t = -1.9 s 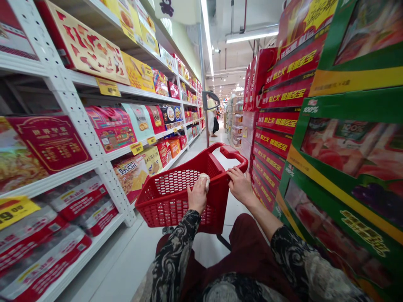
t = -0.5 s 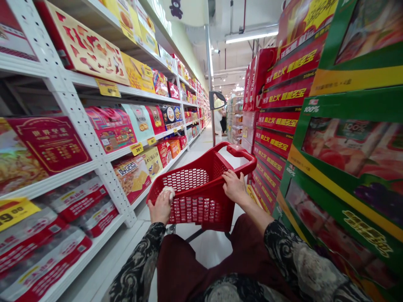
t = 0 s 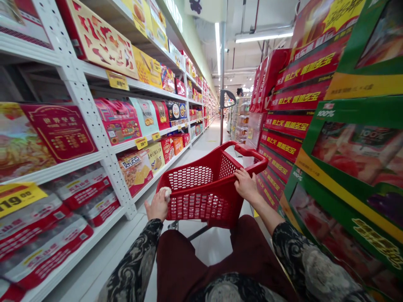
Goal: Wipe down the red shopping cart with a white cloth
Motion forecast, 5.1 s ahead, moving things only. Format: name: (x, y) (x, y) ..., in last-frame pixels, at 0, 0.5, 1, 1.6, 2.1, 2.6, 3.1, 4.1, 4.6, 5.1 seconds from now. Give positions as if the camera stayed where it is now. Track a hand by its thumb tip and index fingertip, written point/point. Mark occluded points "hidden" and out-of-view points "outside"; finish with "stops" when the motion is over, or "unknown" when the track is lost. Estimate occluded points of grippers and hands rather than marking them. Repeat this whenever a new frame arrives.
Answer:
white cloth: (166, 193) (194, 187) (190, 186) (199, 185) (207, 184) (208, 180) (201, 187) (219, 166) (223, 171) (221, 170)
left hand: (166, 197)/(168, 189) (193, 192)/(195, 184) (190, 192)/(191, 184) (198, 191)/(200, 183) (205, 192)/(208, 182) (210, 192)/(211, 182) (201, 195)/(200, 185) (197, 200)/(196, 185) stops
right hand: (237, 180)/(232, 174) (238, 181)/(233, 174) (236, 182)/(231, 174) (236, 182)/(231, 175) (236, 183)/(231, 175) (213, 181)/(209, 173) (202, 192)/(201, 185) (224, 169)/(220, 160) (220, 178)/(220, 170) (225, 171)/(222, 165)

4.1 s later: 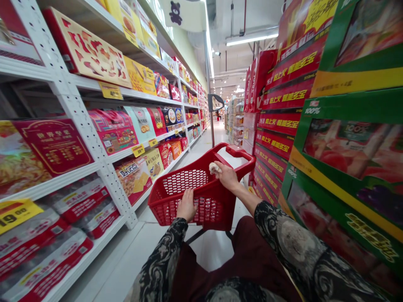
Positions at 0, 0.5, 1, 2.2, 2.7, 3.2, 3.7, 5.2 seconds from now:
white cloth: (215, 169) (218, 174) (217, 173) (217, 175) (212, 181) (221, 176) (212, 183) (217, 182)
right hand: (219, 172)/(215, 163) (216, 181)/(216, 173) (221, 173)/(217, 168) (224, 181)/(217, 174) (218, 186)/(211, 178) (226, 179)/(220, 174) (217, 186)/(210, 180) (222, 185)/(217, 180)

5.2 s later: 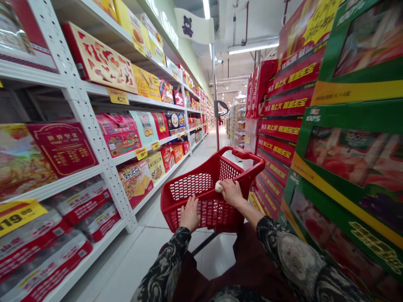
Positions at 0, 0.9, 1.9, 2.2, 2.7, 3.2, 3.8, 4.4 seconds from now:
white cloth: (219, 186) (209, 190) (208, 190) (206, 192) (212, 190) (211, 191) (202, 194) (204, 193)
left hand: (197, 215)/(199, 199) (194, 215)/(196, 203) (193, 214)/(194, 207) (194, 214)/(195, 207) (197, 217)/(200, 208) (190, 214)/(192, 207) (192, 214)/(194, 207) (195, 214)/(196, 208)
right hand: (224, 189)/(219, 184) (214, 193)/(209, 188) (211, 192)/(212, 190) (209, 194)/(208, 191) (215, 192)/(214, 191) (216, 192)/(214, 190) (206, 197)/(204, 194) (207, 195)/(206, 193)

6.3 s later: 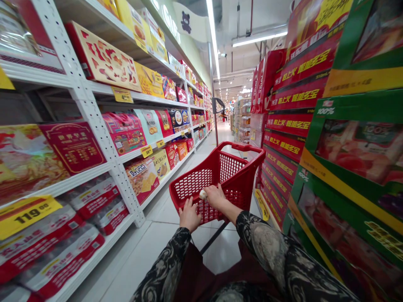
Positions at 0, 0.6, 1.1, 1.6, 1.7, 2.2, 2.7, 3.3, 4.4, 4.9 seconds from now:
red shopping cart: (217, 185) (217, 184) (218, 182) (216, 182) (215, 182) (214, 181) (213, 180) (213, 181) (207, 184) (203, 185)
white cloth: (203, 194) (212, 192) (205, 197) (207, 199) (204, 202) (209, 199) (214, 196) (219, 203) (213, 204) (212, 205)
left hand: (199, 215)/(199, 206) (200, 215)/(200, 208) (207, 217)/(205, 209) (205, 214)/(207, 214) (207, 215)/(209, 214) (204, 221)/(206, 218) (201, 215)/(202, 208) (206, 216)/(205, 212) (199, 217)/(201, 204) (189, 211)/(183, 202)
right hand: (208, 195)/(205, 194) (217, 194)/(213, 192) (209, 199)/(207, 197) (212, 199)/(209, 198) (209, 201)/(206, 201) (213, 199)/(210, 199) (218, 197)/(214, 195) (222, 202)/(219, 201) (216, 207)/(214, 205) (217, 206)/(214, 204)

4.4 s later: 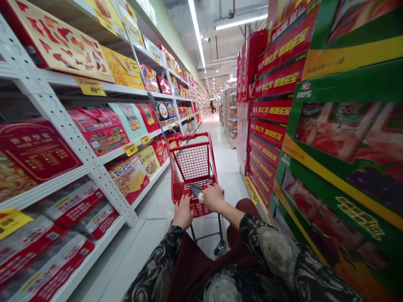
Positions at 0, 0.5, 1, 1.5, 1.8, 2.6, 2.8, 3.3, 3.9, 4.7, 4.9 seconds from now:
white cloth: (201, 197) (201, 198) (205, 196) (197, 196) (203, 195) (207, 194) (208, 194) (194, 190) hidden hidden hidden
left hand: (189, 212)/(190, 198) (178, 207)/(172, 198) (180, 203)/(177, 192) (182, 206)/(184, 193) (182, 207)/(185, 193) (187, 207)/(189, 193) (188, 206)/(190, 192) (185, 211)/(188, 196) (184, 212)/(182, 196) (191, 216)/(190, 201) (199, 218)/(199, 203)
right hand: (205, 199)/(204, 198) (206, 198)/(203, 197) (209, 196)/(207, 196) (202, 195)/(199, 193) (206, 196)/(202, 191) (212, 196)/(207, 190) (213, 196)/(207, 188) (200, 193)/(194, 192) (186, 203)/(180, 201) (201, 204)/(191, 201) (209, 209)/(202, 206)

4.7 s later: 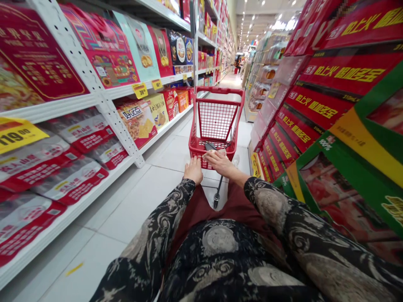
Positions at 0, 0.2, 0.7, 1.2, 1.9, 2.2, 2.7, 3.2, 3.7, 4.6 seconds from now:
left hand: (199, 171)/(201, 158) (207, 175)/(209, 162) (208, 170)/(211, 157) (205, 169)/(208, 155) (199, 164)/(201, 150) (199, 164)/(203, 152) (195, 163)/(201, 152) (199, 163)/(207, 153) stops
right hand: (212, 164)/(202, 159) (218, 170)/(211, 166) (218, 169)/(212, 165) (217, 167)/(209, 164) (216, 171)/(209, 169) (207, 165)/(199, 162) (211, 170)/(204, 167) unknown

